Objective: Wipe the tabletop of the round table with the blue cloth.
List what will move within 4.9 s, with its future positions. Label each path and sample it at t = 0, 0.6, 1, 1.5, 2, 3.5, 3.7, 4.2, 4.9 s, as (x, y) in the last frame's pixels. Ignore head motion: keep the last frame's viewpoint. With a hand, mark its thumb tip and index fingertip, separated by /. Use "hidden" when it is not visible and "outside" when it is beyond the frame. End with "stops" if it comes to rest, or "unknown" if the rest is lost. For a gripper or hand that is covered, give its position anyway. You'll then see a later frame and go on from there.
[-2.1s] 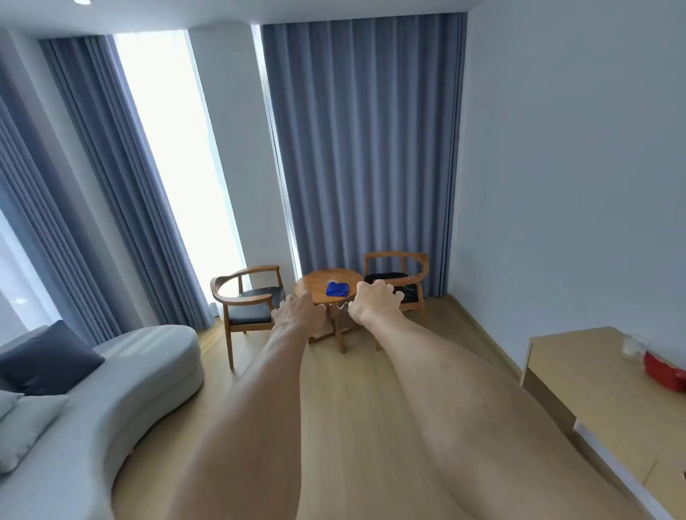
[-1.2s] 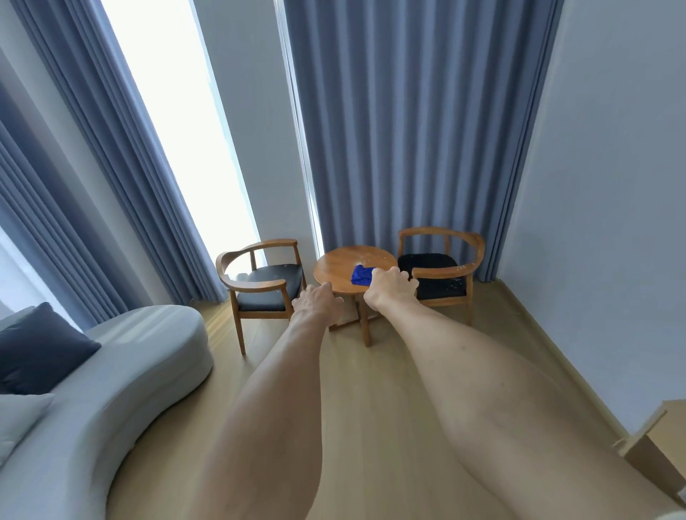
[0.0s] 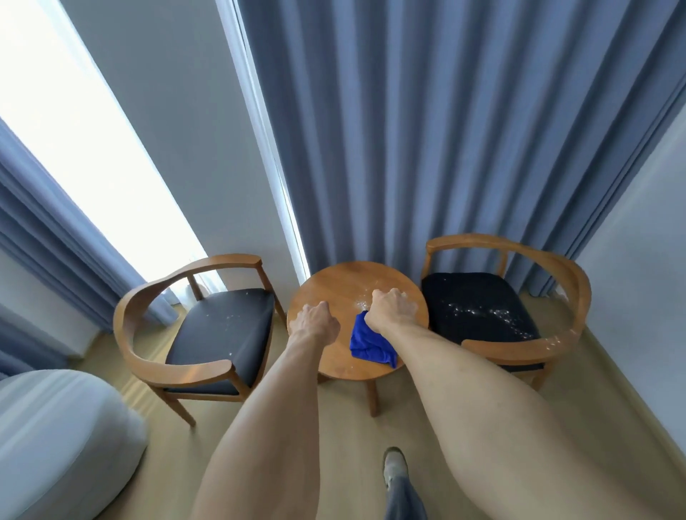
blue cloth: (374, 340) (374, 340) (373, 335) (368, 317) (360, 282) (372, 269) (345, 269) (321, 286) (402, 296)
left hand: (326, 319)/(326, 310) (343, 260)/(340, 258) (335, 316)/(330, 307) (328, 305)/(320, 296) (318, 275)/(311, 269) (316, 274)/(307, 273) (307, 274)/(302, 272) (292, 281)/(290, 276) (374, 295)/(371, 287)
right hand: (376, 312)/(378, 303) (356, 271)/(359, 262) (357, 324)/(370, 318) (352, 307)/(362, 301) (347, 272)/(354, 270) (360, 260)/(366, 256) (328, 263)/(332, 261) (303, 287)/(306, 278) (387, 287)/(396, 281)

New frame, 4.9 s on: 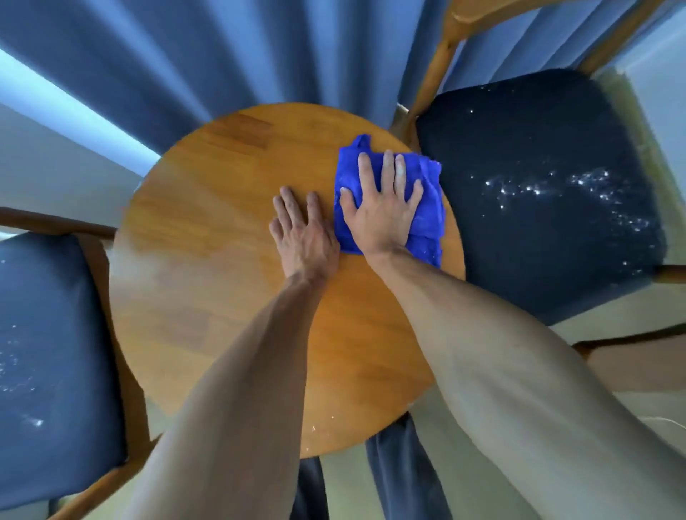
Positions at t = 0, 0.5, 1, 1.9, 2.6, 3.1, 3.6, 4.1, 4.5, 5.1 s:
blue cloth: (390, 203) (431, 240) (321, 407) (329, 395) (329, 256) (175, 308) (205, 401) (284, 428) (376, 361) (417, 201)
left hand: (321, 222)/(306, 195) (320, 261)/(312, 230) (198, 355)/(191, 322) (197, 362)/(166, 344) (98, 354)/(115, 359) (111, 356)/(150, 344) (118, 373)/(101, 344) (202, 357)/(179, 331) (251, 316)/(232, 286) (317, 184)/(297, 160)
right hand: (349, 190)/(370, 162) (397, 224)/(424, 200) (285, 387)/(315, 359) (291, 387)/(307, 351) (295, 244)/(319, 218) (130, 316)/(136, 278) (161, 414)/(165, 372) (240, 426)/(253, 388) (342, 341)/(370, 317) (391, 182)/(420, 162)

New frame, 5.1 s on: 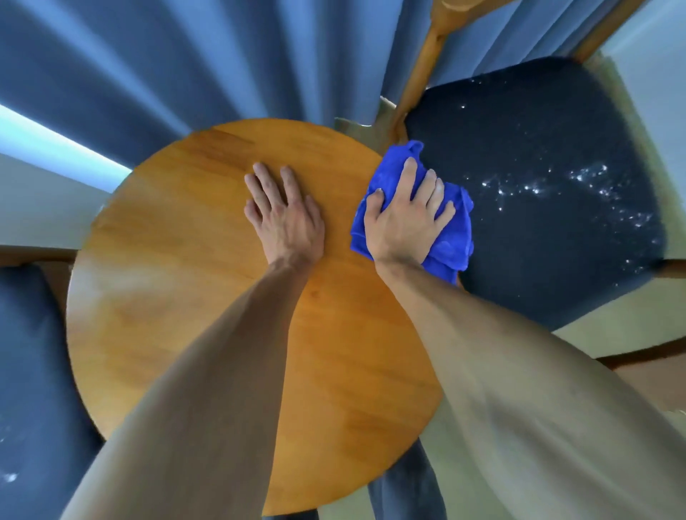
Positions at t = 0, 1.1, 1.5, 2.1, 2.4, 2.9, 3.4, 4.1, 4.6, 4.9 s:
blue cloth: (414, 213) (138, 190) (91, 229) (75, 292) (90, 261) (192, 159) (163, 193) (128, 321) (157, 415) (202, 446)
left hand: (304, 200)/(281, 173) (35, 267)/(30, 252) (20, 378)/(32, 404) (30, 285)/(22, 270) (55, 241)/(48, 232) (197, 134)/(181, 114) (134, 168)/(127, 167) (102, 321)/(72, 309) (161, 417)/(115, 411) (239, 454)/(191, 443)
right hand: (385, 194)/(415, 170) (62, 189)/(90, 186) (12, 241)/(49, 236) (130, 246)/(120, 219) (148, 217)/(141, 190) (285, 141)/(289, 117) (316, 137)/(309, 106) (231, 275)/(230, 249) (307, 375)/(303, 342) (362, 393)/(356, 356)

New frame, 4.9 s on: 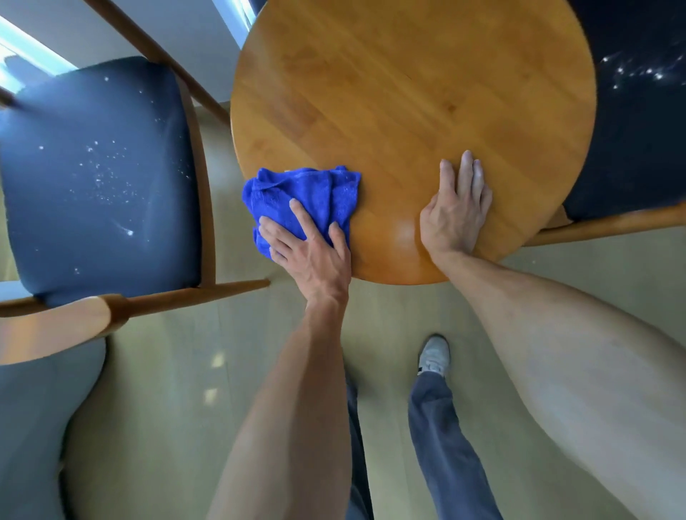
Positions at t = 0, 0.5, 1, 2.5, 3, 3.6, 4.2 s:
blue cloth: (302, 210) (417, 223) (436, 187) (505, 23) (435, 145) (349, 71) (253, 108)
left hand: (331, 225)/(292, 208) (447, 251)/(432, 219) (321, 182)/(284, 151) (359, 54)/(345, 22) (343, 96)/(336, 66) (235, 153)/(250, 158) (227, 193)/(239, 191)
right hand: (451, 196)/(450, 168) (525, 200)/(534, 169) (409, 186)/(425, 151) (466, 0)/outside (389, 143)/(415, 122) (304, 64)/(332, 39) (218, 142)/(220, 124)

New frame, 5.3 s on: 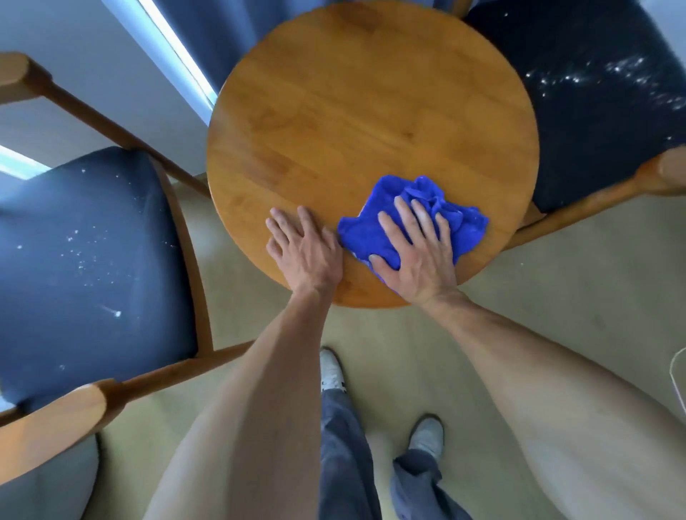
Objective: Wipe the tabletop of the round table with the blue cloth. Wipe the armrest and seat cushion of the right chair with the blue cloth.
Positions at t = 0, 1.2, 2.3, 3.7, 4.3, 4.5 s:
blue cloth: (412, 226) (388, 187) (405, 125) outside outside outside
left hand: (320, 230)/(297, 211) (291, 202)/(267, 185) (319, 144)/(309, 132) outside/(680, 59) outside outside
right hand: (376, 251)/(387, 214) (350, 203)/(365, 177) (378, 138)/(416, 108) outside outside outside

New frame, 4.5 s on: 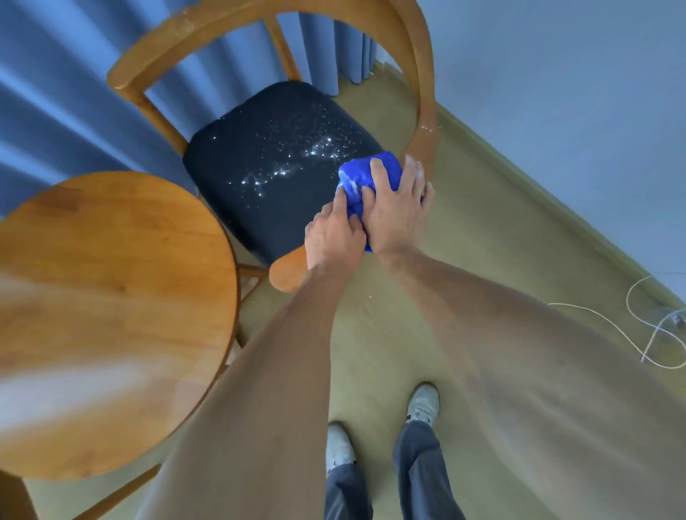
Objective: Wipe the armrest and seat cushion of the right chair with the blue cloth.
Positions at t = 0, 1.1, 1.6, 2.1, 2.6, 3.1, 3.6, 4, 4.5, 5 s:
blue cloth: (372, 193) outside outside outside (133, 55) (101, 71) (158, 43) (233, 7) outside outside
left hand: (349, 216)/(340, 189) outside/(351, 13) outside/(292, 1) outside/(208, 5) (90, 61)/(105, 80) (74, 86)/(88, 90) (115, 42)/(98, 56) (192, 21)/(172, 17) outside outside
right hand: (373, 187)/(381, 165) outside outside outside (87, 29)/(108, 44) (64, 61)/(71, 61) (115, 25)/(141, 24) outside outside outside/(370, 1)

